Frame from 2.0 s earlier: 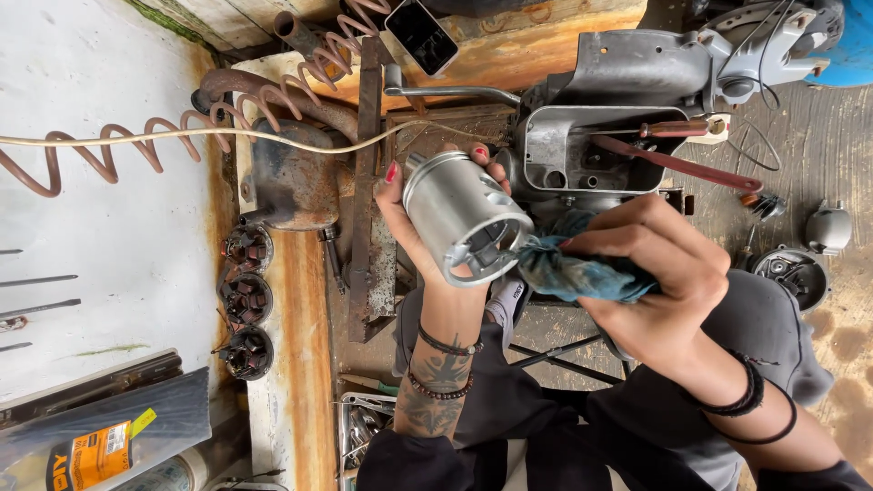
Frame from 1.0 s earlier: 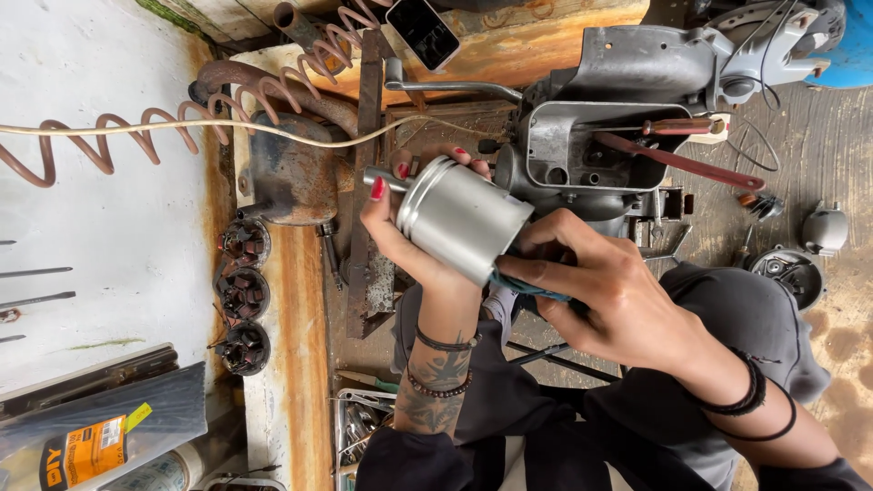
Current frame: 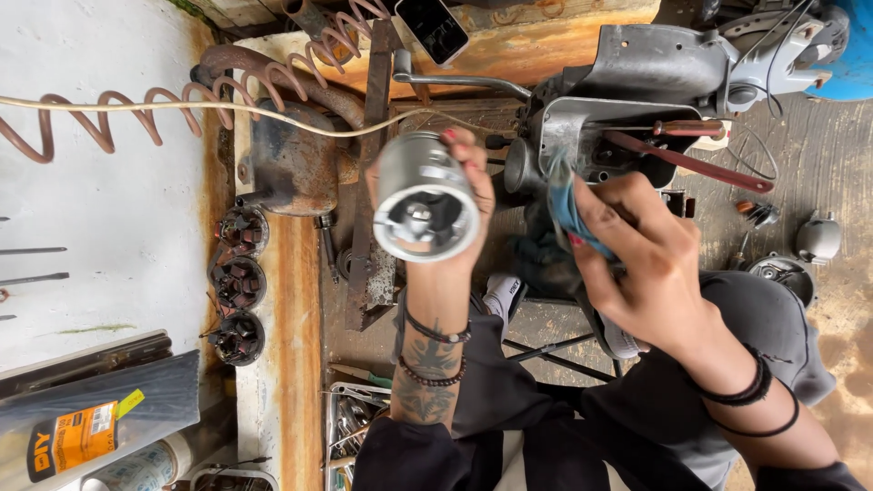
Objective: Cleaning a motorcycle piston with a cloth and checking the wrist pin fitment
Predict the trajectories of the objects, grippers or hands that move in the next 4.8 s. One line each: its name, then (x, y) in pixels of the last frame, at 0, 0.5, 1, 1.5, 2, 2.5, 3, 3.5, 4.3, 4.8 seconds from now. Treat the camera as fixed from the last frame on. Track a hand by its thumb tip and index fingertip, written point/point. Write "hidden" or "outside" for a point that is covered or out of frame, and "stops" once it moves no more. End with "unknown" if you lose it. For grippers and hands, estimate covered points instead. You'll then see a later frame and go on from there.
silver piston: (424, 198) (296, 268) (381, 175) (586, 273) (607, 259) (591, 124) (590, 118) (606, 135) (594, 142) (626, 162)
blue cloth: (562, 225) (428, 131) (386, 224) stops
steel wrist pin: hidden hidden hidden (566, 164) (753, 92) (804, 95) (775, 195) (681, 216) (678, 201) (698, 209)
left hand: (384, 143)/(441, 129) (247, 235)/(264, 206) (294, 160)/(346, 133) (541, 159)/(584, 182) (564, 151)/(650, 152) (538, 134)/(582, 103) (584, 165)/(541, 94) (633, 199)/(550, 113) (634, 191)/(534, 138) (662, 220)/(568, 154)
right hand: (584, 231)/(566, 185) (379, 139)/(368, 77) (393, 169)/(373, 155) (610, 155)/(591, 106) (779, 84)/(742, 79) (802, 104)/(812, 22) (766, 198)/(804, 190) (668, 230)/(680, 205) (662, 213)/(681, 196) (759, 194)/(717, 152)

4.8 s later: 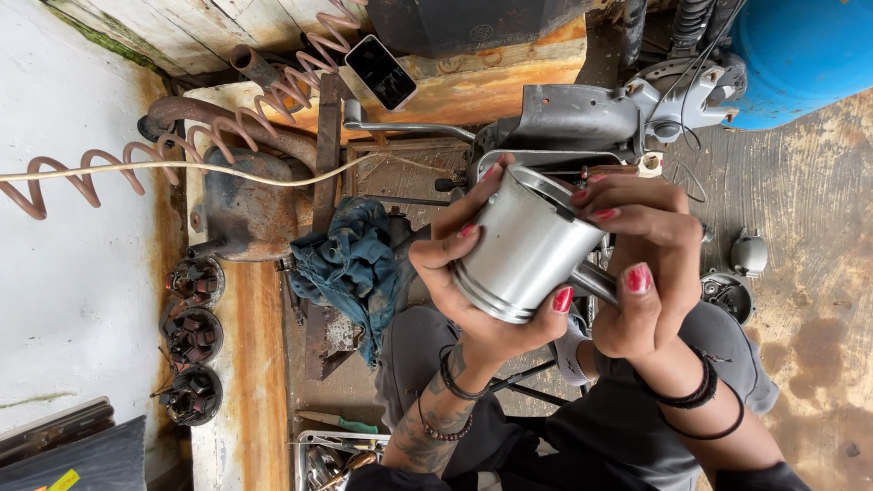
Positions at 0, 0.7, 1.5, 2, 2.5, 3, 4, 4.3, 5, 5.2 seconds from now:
silver piston: (525, 245) (513, 238) (545, 229) (556, 216) (560, 217) (499, 198) (514, 238) (488, 244) (498, 282) (500, 311)
steel wrist pin: (596, 282) (578, 280) (612, 286) (618, 281) (612, 277) (578, 253) hidden hidden hidden hidden
left hand: (560, 300)/(475, 238) (548, 288)/(464, 223) (580, 277)/(502, 212) (598, 297)/(509, 194) (611, 308)/(517, 188) (545, 244)/(454, 181) (545, 273)/(493, 182) (512, 282)/(490, 184) (520, 327)/(521, 247) (519, 362)/(540, 267)
right hand: (640, 272)/(609, 228) (620, 266)/(588, 226) (652, 257)/(614, 229) (669, 278)/(612, 208) (670, 236)/(588, 205) (618, 246)/(633, 176) (550, 273)/(546, 286) (521, 274)/(542, 282) (519, 313)/(533, 330) (524, 341)/(534, 364)

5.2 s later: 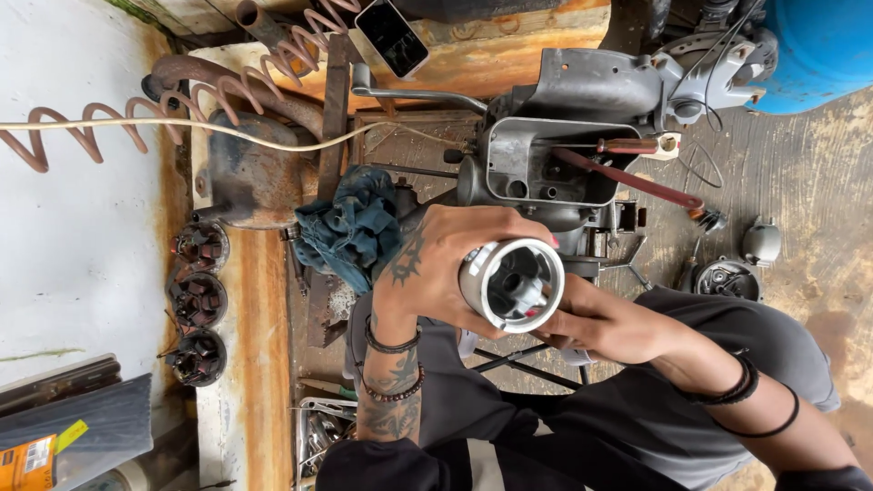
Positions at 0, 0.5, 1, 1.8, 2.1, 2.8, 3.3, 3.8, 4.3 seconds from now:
silver piston: (513, 284) (557, 267) (508, 222) (505, 223) (505, 211) (553, 266) (607, 304) (589, 281) (497, 191)
steel wrist pin: hidden hidden (577, 261) (583, 255) (581, 249) (616, 279) (604, 289) (587, 275) (520, 174)
long flat reddish file: (628, 179) (628, 179) (628, 179) (628, 179) (628, 179) (628, 179) (628, 179) (628, 179) (587, 164)
left hand: (531, 336)/(557, 241) (589, 304)/(579, 218) (492, 209)/(536, 172) (512, 237)/(517, 165) (543, 236)/(509, 169) (594, 319)/(566, 209) (652, 355)/(628, 251) (625, 337)/(604, 226) (434, 173)/(509, 146)
right hand: (534, 318)/(542, 342) (604, 230)/(592, 267) (605, 254)/(615, 218) (583, 273)/(607, 257) (579, 260)/(604, 243) (750, 223)/(673, 182) (738, 235)/(620, 212) (685, 194)/(635, 169) (593, 175)/(608, 157)

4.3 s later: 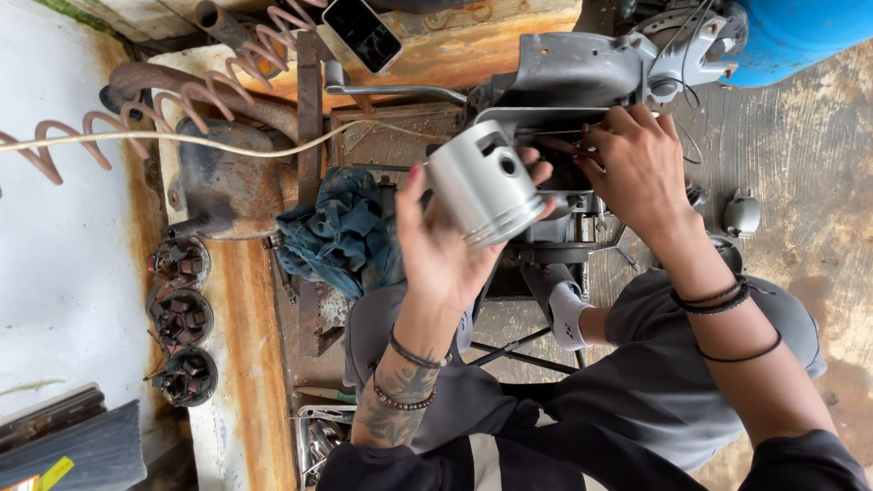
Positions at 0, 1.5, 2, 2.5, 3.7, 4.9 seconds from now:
silver piston: (484, 184) (514, 225) (503, 222) (503, 216) (501, 222) (510, 212)
steel wrist pin: (506, 165) (534, 236) hidden hidden (521, 231) (538, 209)
long flat reddish file: (570, 149) (617, 201) (581, 232) (591, 197) (591, 224) (588, 250)
left hand: (418, 170)/(493, 137) (474, 173)/(559, 165) (456, 182)/(520, 153) (458, 178)/(516, 149) (451, 173)/(537, 158) (463, 167)/(530, 147)
right hand: (576, 160)/(590, 140) (630, 214)/(626, 209) (590, 234)/(614, 231) (591, 214)/(607, 204) (588, 240)/(609, 227) (572, 257)/(597, 252)

